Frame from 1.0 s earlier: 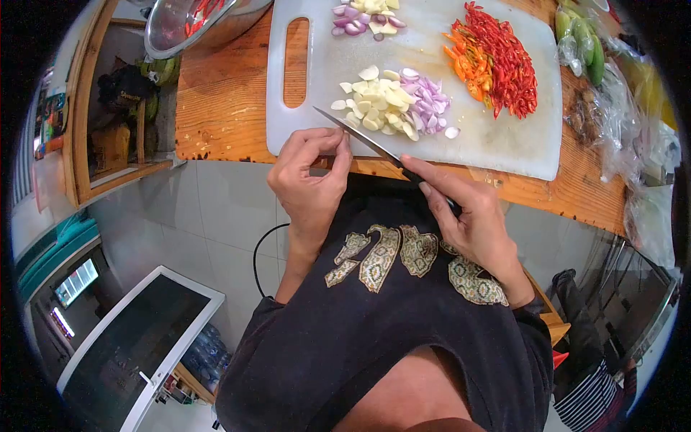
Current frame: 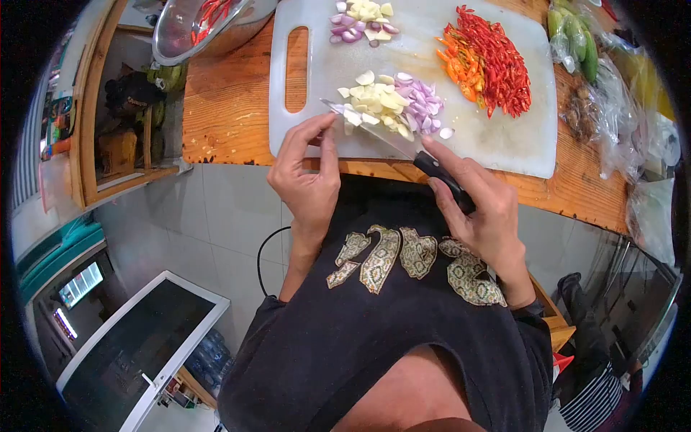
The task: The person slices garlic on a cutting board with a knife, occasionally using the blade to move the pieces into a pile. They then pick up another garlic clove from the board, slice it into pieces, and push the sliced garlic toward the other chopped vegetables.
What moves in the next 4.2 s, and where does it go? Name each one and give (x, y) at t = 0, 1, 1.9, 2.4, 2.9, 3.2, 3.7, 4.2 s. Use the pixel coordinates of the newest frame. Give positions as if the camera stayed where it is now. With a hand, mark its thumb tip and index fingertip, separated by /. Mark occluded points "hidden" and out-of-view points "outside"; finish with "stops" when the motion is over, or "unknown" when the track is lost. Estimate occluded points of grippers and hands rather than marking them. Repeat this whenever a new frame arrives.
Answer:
black-handled kitchen knife: (402, 150) (488, 123) (484, 118) (495, 105) (510, 111) (541, 123) (543, 96) (488, 93)
white plastic cutting board: (416, 78) (416, 78) (416, 78) (416, 78) (416, 78) (423, 71) (426, 61) (428, 60)
pile of chopped red and orange chilies: (486, 63) (486, 63) (486, 63) (495, 56) (508, 55) (509, 41) stops
left hand: (334, 132)/(330, 116) (320, 79)/(323, 61) (311, 76)/(307, 56) (300, 87)/(295, 69) (301, 80)/(290, 68) (273, 92)/(263, 67) (302, 93)/(294, 64) (344, 99)/(341, 69)
right hand: (436, 182)/(425, 141) (519, 174)/(513, 151) (503, 160)/(504, 128) (513, 139)/(512, 108) (525, 147)/(529, 121) (540, 166)/(546, 155) (544, 133)/(547, 124) (512, 125)/(514, 103)

